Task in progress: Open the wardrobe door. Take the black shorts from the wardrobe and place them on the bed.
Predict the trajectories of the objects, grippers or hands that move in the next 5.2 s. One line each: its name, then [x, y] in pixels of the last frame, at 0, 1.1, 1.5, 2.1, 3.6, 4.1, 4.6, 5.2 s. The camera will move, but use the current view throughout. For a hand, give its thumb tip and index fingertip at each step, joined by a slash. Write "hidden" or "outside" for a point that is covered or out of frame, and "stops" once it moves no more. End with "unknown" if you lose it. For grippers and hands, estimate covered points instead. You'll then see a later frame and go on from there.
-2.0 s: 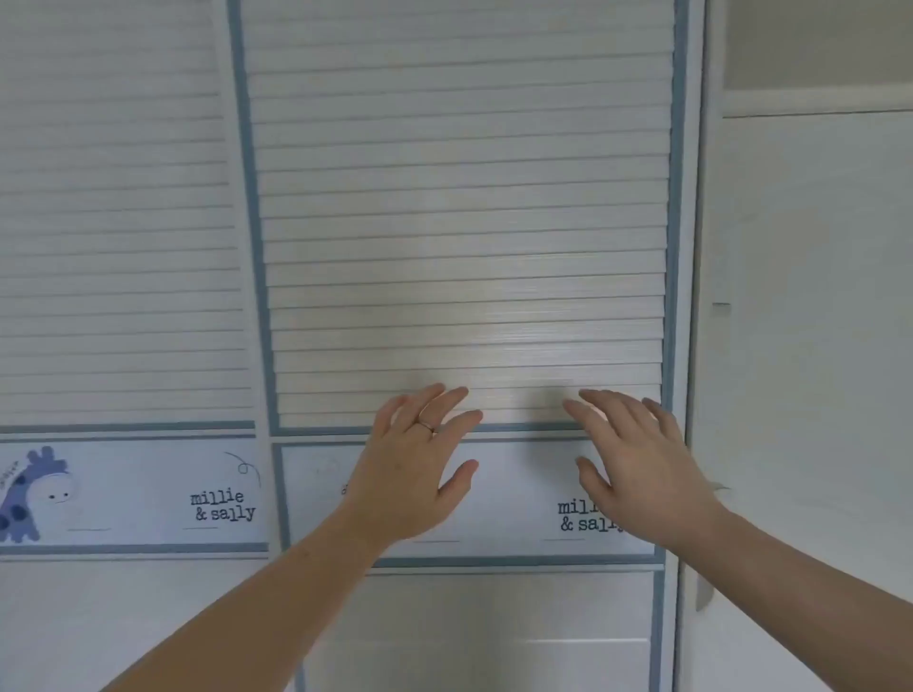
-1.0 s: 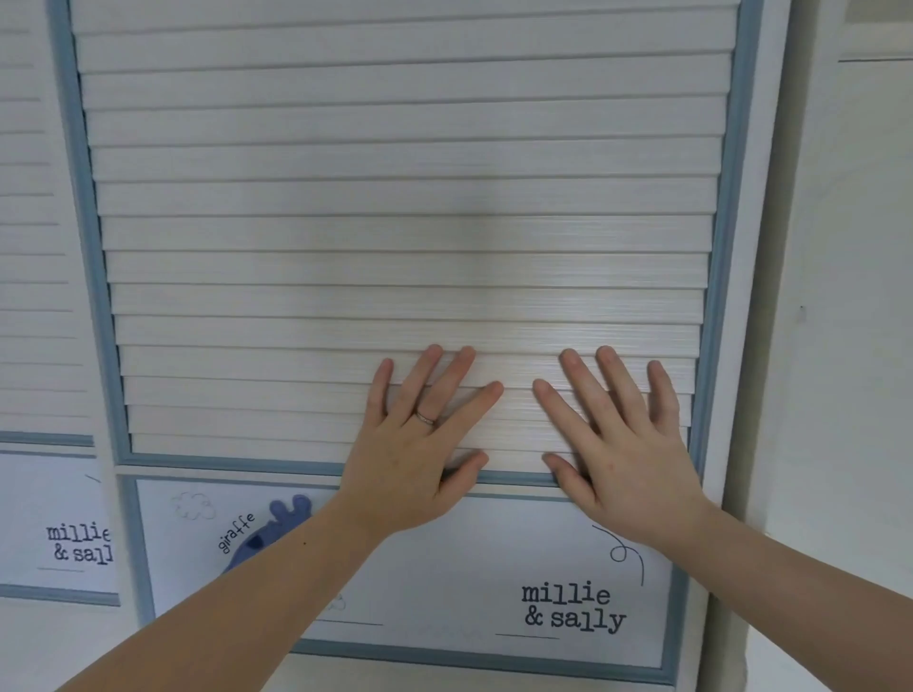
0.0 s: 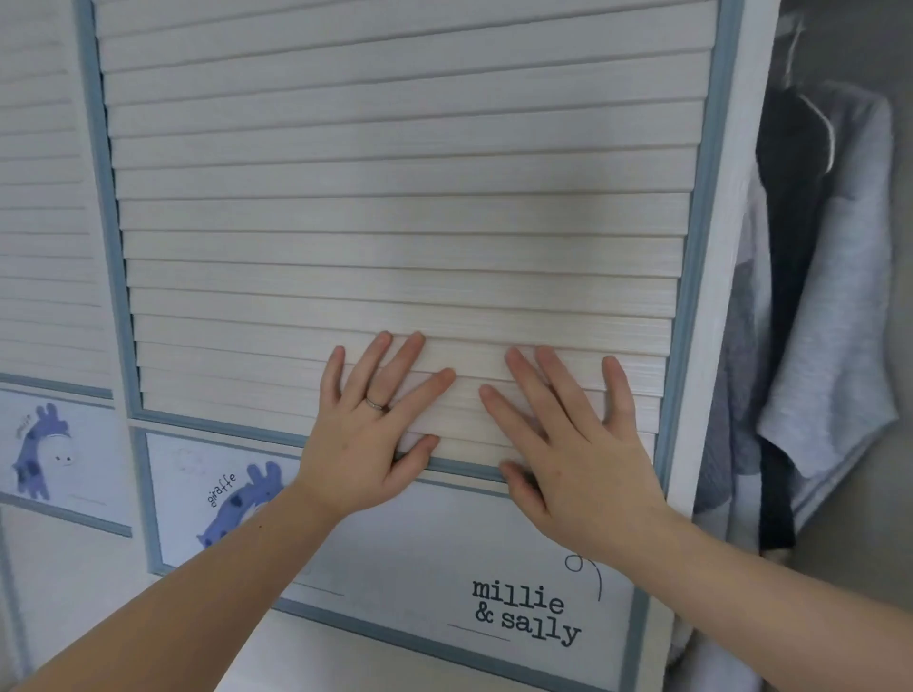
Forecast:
white slatted sliding wardrobe door: [388, 293] [212, 294] [168, 291] [119, 291] [239, 113] stops
black shorts on a wire hanger: hidden [555, 372] [555, 372] [555, 372] [555, 372] [555, 372] [583, 358] [570, 339]
left hand: [434, 420]/[443, 358] [240, 403]/[228, 349] [186, 398]/[173, 344] [128, 388]/[116, 338] [423, 243]/[434, 225] [588, 217]/[569, 206] [587, 220]/[572, 217] [554, 190]/[551, 182]
right hand: [511, 450]/[498, 377] [302, 457]/[281, 380] [240, 442]/[222, 370] [172, 430]/[152, 361] [520, 125]/[518, 104] [604, 120]/[618, 116] [608, 132]/[596, 127] [555, 83]/[559, 82]

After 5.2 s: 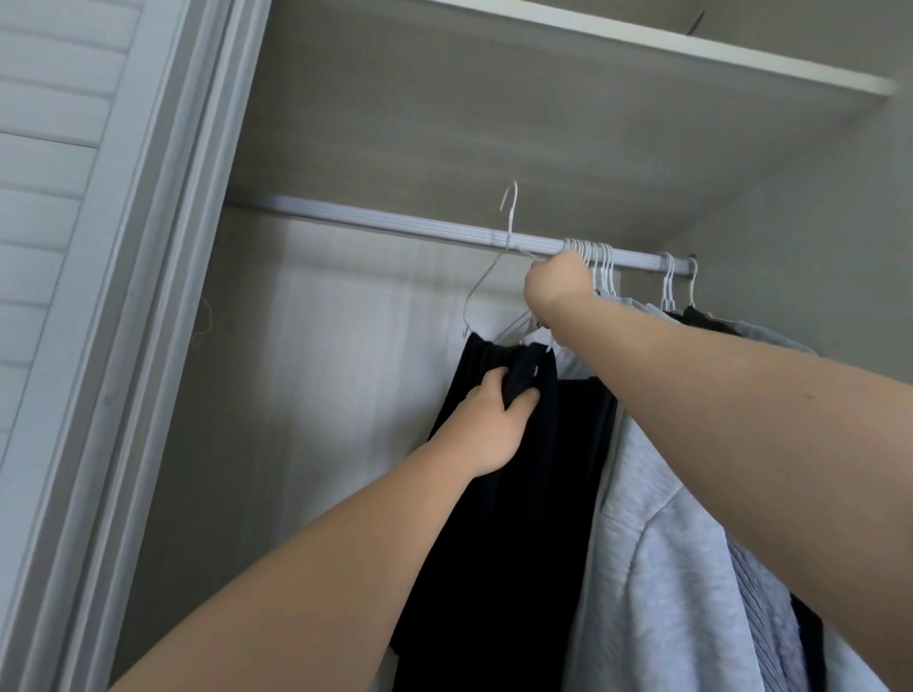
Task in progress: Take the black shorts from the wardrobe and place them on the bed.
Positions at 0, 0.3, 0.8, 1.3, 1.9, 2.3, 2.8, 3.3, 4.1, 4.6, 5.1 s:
black shorts on a wire hanger: [485, 514] [496, 526] outside hidden hidden hidden hidden hidden hidden hidden hidden
left hand: [537, 383]/[518, 366] [518, 337]/[511, 344] [772, 353]/[733, 288] unknown
right hand: [531, 273]/[529, 272] [589, 259]/[575, 276] outside unknown

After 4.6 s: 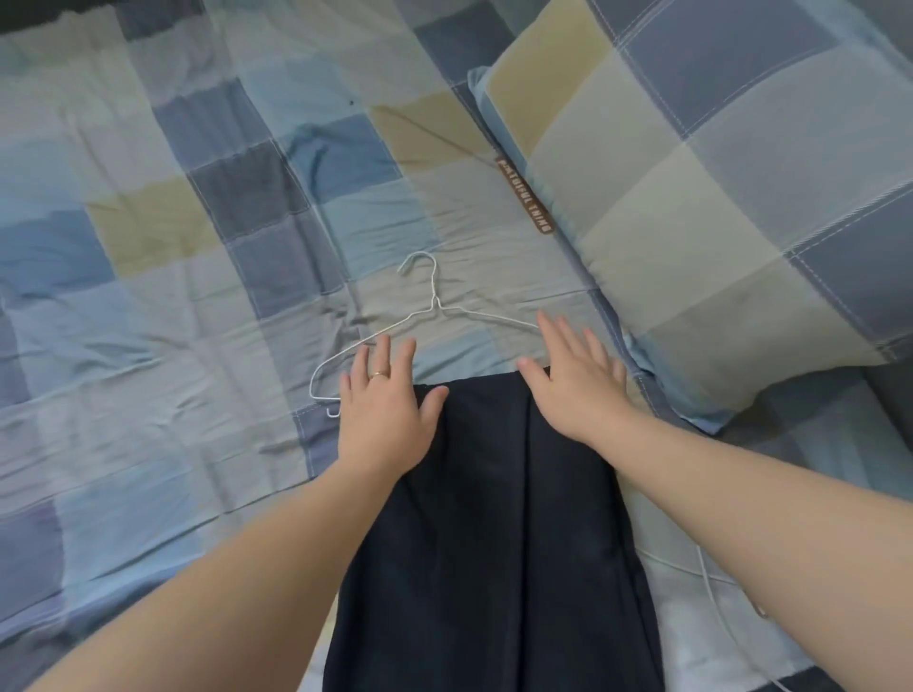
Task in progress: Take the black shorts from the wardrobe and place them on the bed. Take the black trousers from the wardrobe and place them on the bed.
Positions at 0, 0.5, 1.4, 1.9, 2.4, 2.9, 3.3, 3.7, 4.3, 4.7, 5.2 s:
black shorts on a wire hanger: [492, 542] [514, 629] stops
left hand: [438, 383]/[407, 339] [473, 510]/[430, 375] unknown
right hand: [524, 355]/[542, 312] [632, 510]/[684, 391] unknown

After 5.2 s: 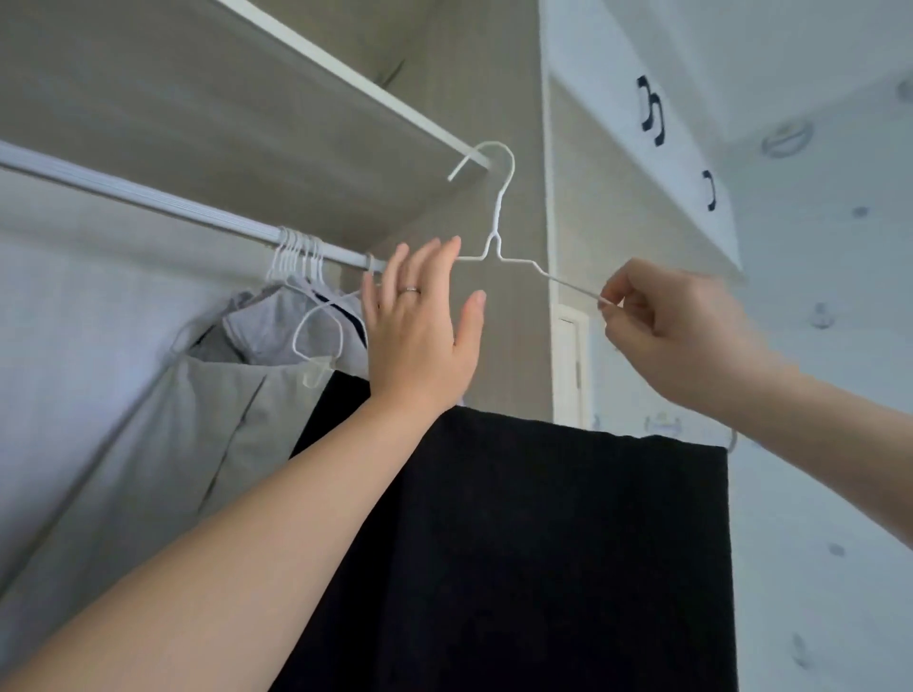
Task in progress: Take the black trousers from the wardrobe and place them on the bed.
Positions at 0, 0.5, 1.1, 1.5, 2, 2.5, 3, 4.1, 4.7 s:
black trousers on a wire hanger: [528, 564] outside hidden hidden hidden hidden hidden hidden hidden
left hand: [472, 292]/[453, 244] outside unknown
right hand: [609, 313]/[610, 317] outside unknown

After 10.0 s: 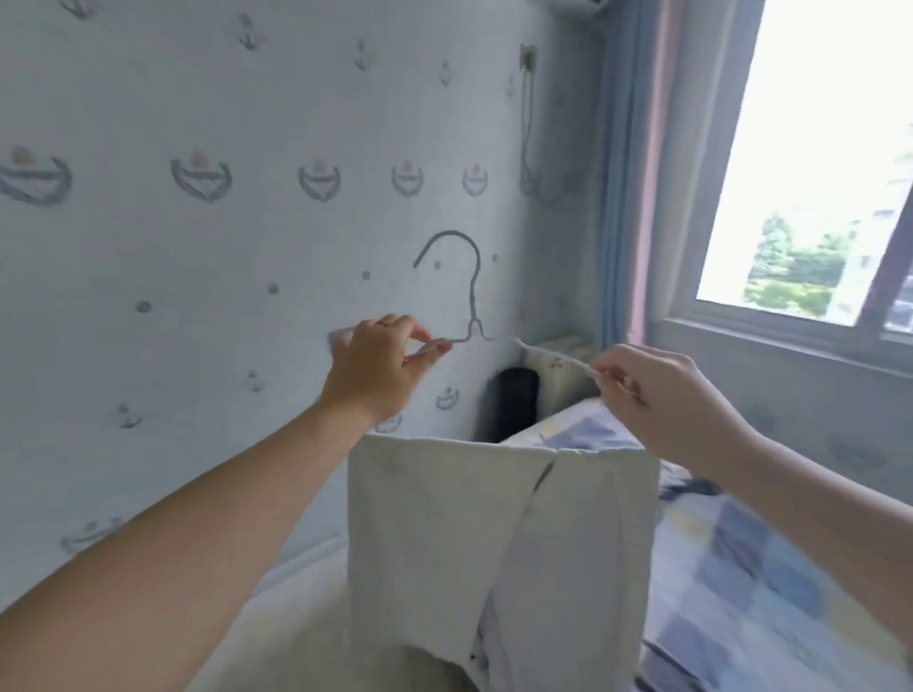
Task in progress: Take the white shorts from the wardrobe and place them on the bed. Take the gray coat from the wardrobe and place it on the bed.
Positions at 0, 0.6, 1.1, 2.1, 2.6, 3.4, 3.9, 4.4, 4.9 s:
white shorts on a wire hanger: [502, 556] outside outside outside outside outside outside outside hidden
left hand: [444, 337]/[424, 340] [747, 505]/[692, 506] outside outside outside outside unknown
right hand: [604, 374]/[595, 379] outside outside outside outside outside unknown

